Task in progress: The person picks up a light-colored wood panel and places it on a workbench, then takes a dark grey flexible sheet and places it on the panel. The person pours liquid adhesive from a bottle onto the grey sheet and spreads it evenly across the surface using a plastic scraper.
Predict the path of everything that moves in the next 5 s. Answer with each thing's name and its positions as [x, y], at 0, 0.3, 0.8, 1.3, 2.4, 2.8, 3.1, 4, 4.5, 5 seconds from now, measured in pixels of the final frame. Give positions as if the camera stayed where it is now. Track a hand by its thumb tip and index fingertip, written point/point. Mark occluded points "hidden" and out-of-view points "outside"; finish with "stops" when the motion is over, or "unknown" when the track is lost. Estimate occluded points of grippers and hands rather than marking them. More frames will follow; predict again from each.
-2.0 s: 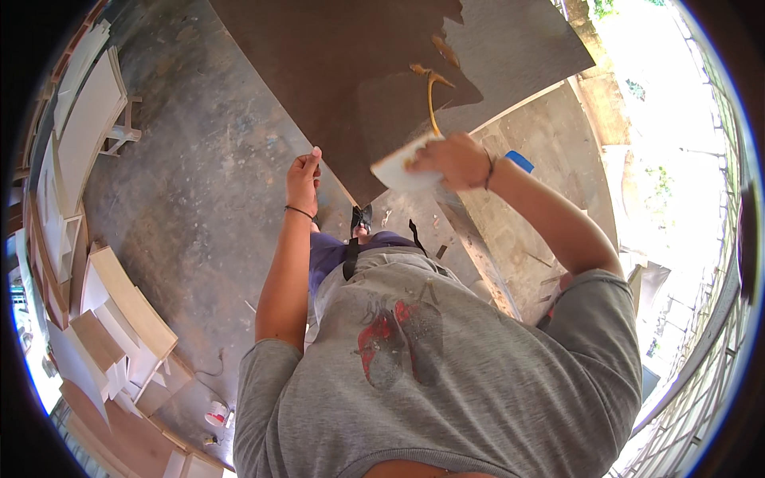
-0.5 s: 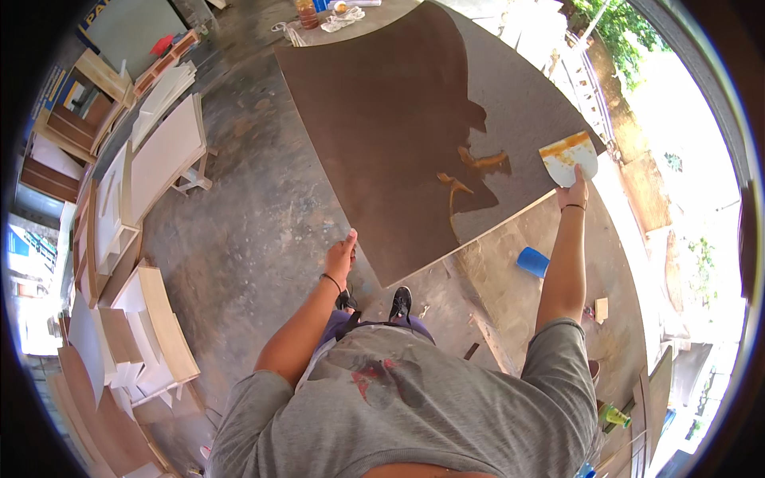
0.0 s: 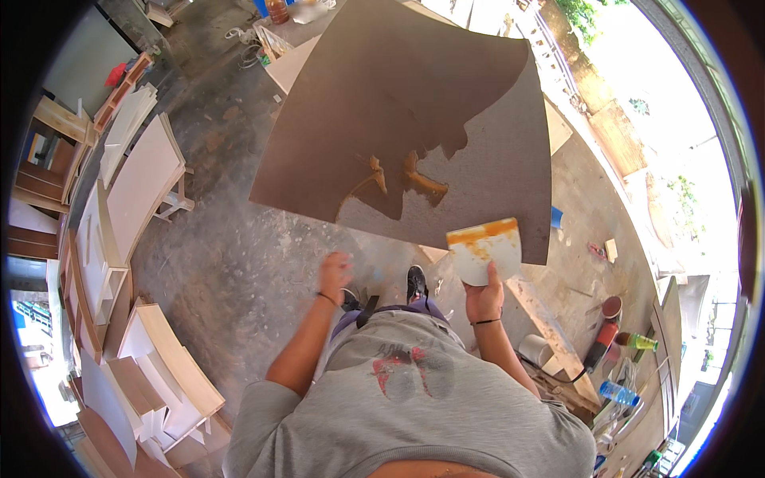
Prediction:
dark grey flexible sheet: [409, 129] [394, 131] [372, 99] [368, 83] [363, 76] [364, 75] [359, 73] [366, 83] [367, 74] [364, 86]
white plastic scraper: [485, 251] [443, 249] [454, 228] [413, 95] [338, 90] [314, 78] [282, 96] [314, 101] [378, 61] [438, 79]
left hand: [340, 253]/[344, 254] [387, 224]/[378, 221] [334, 172]/[330, 176] [303, 132]/[299, 139] [332, 154]/[336, 154] [336, 151]/[340, 150] [335, 148]/[337, 149] [345, 176]/[349, 179] [346, 174]/[344, 177] [342, 186]/[341, 191]
right hand: [495, 262]/[490, 251] [452, 265]/[449, 252] [471, 256]/[475, 233] [414, 117]/[424, 103] [357, 91]/[345, 87] [315, 91]/[321, 89] [287, 108]/[287, 103] [321, 118]/[319, 107] [383, 73]/[384, 59] [447, 83]/[446, 77]

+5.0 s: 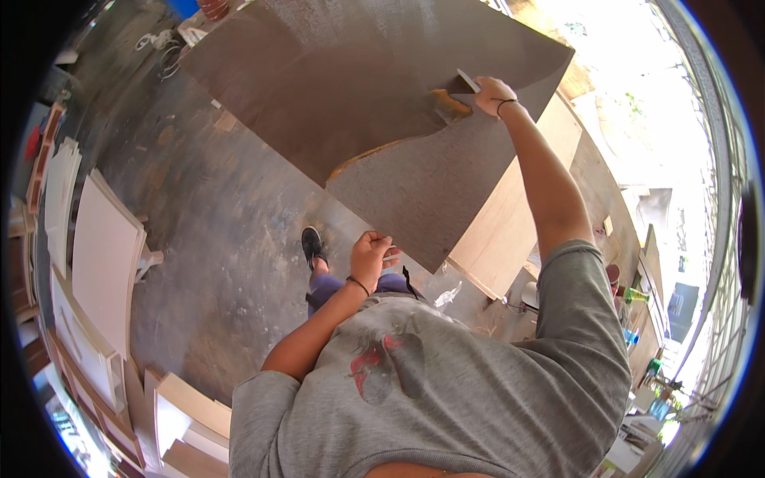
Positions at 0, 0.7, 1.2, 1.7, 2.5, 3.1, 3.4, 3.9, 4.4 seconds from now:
dark grey flexible sheet: [382, 102] [384, 100] [363, 82] [374, 78] [393, 56] [392, 76] [391, 79] [370, 64] [354, 57]
white plastic scraper: [464, 85] [307, 216] [407, 88] [377, 181] [425, 148] [399, 190] [409, 186] [368, 95] [255, 38]
left hand: [389, 237]/[385, 239] [408, 239]/[402, 230] [299, 225]/[291, 221] [278, 230]/[267, 219] [226, 100]/[228, 98] [233, 109]/[236, 106] [238, 109]/[245, 112] [246, 120]/[255, 123] [254, 125]/[262, 131]
right hand: [477, 92]/[471, 81] [337, 226]/[327, 218] [430, 116]/[413, 94] [395, 204]/[375, 184] [408, 176]/[420, 158] [380, 214]/[388, 198] [394, 201]/[409, 192] [357, 97]/[373, 95] [251, 53]/[259, 47]

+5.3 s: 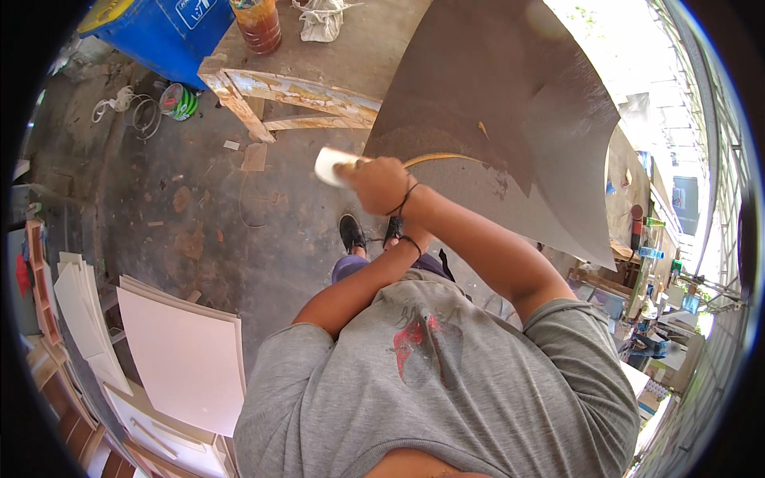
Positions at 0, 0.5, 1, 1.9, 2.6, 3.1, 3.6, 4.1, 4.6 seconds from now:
dark grey flexible sheet: [496, 119] [515, 128] [507, 130] [521, 138] [514, 139] [516, 141] [510, 146] [531, 154] [544, 155]
white plastic scraper: [337, 167] [490, 130] [488, 131] [487, 187] [431, 183] [550, 178] [451, 223] [517, 216] [527, 186]
left hand: [436, 205]/[433, 201] [439, 198]/[442, 206] [442, 200]/[443, 205] [496, 219]/[494, 223] [506, 229]/[503, 226] [511, 229]/[509, 233] [524, 242]/[521, 243] [515, 235]/[513, 237] [532, 242]/[527, 240]
right hand: [363, 189]/[340, 170] [498, 157]/[488, 132] [499, 149]/[489, 131] [500, 200]/[491, 179] [454, 203]/[441, 190] [556, 189]/[549, 172] [479, 241]/[458, 224] [528, 231]/[522, 208] [531, 203]/[528, 194]

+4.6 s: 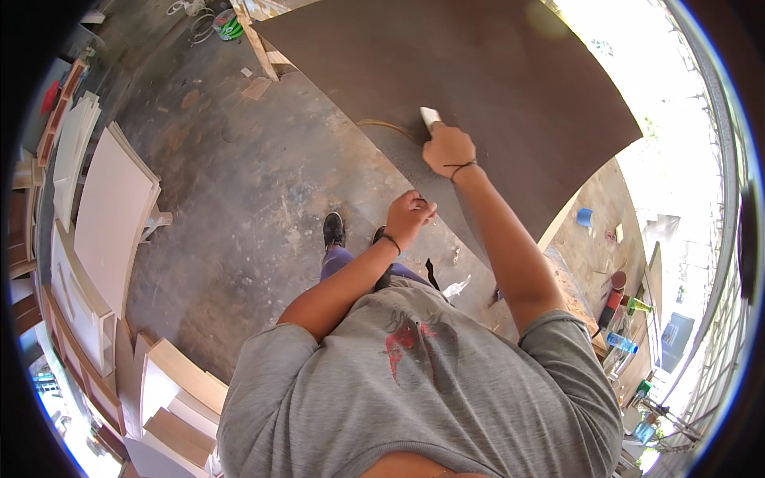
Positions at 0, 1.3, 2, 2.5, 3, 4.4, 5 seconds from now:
dark grey flexible sheet: [466, 96] [422, 63] [446, 68] [447, 83] [448, 93] [528, 172] [533, 185]
white plastic scraper: [432, 121] [370, 85] [457, 168] [459, 145] [417, 164] [426, 266] [507, 250]
left hand: [431, 203]/[428, 202] [448, 216]/[451, 211] [446, 217]/[448, 221] [454, 232]/[456, 235] [464, 239]/[465, 244] [473, 269]/[472, 258] [480, 266]/[484, 270]
right hand: [432, 141]/[436, 136] [380, 100]/[377, 90] [466, 195]/[463, 169] [470, 173]/[467, 153] [446, 195]/[435, 170] [461, 274]/[442, 258] [533, 263]/[519, 245]

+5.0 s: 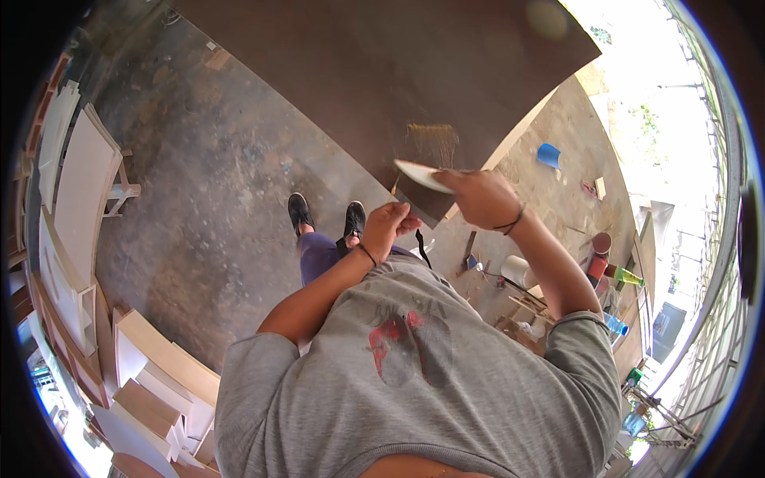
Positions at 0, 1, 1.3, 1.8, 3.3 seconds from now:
dark grey flexible sheet: [406, 60] [414, 91] [414, 91] [414, 91] [440, 80]
white plastic scraper: [424, 176] [436, 145] [425, 166] [412, 199] [530, 258]
left hand: [404, 205]/[411, 211] [392, 237]/[394, 240] [293, 321]/[276, 318] [317, 206]/[311, 198] [355, 141]/[356, 141]
right hand: [462, 193]/[440, 170] [466, 160]/[441, 145] [445, 187]/[426, 167] [444, 216]/[421, 201] [528, 286]/[530, 268]

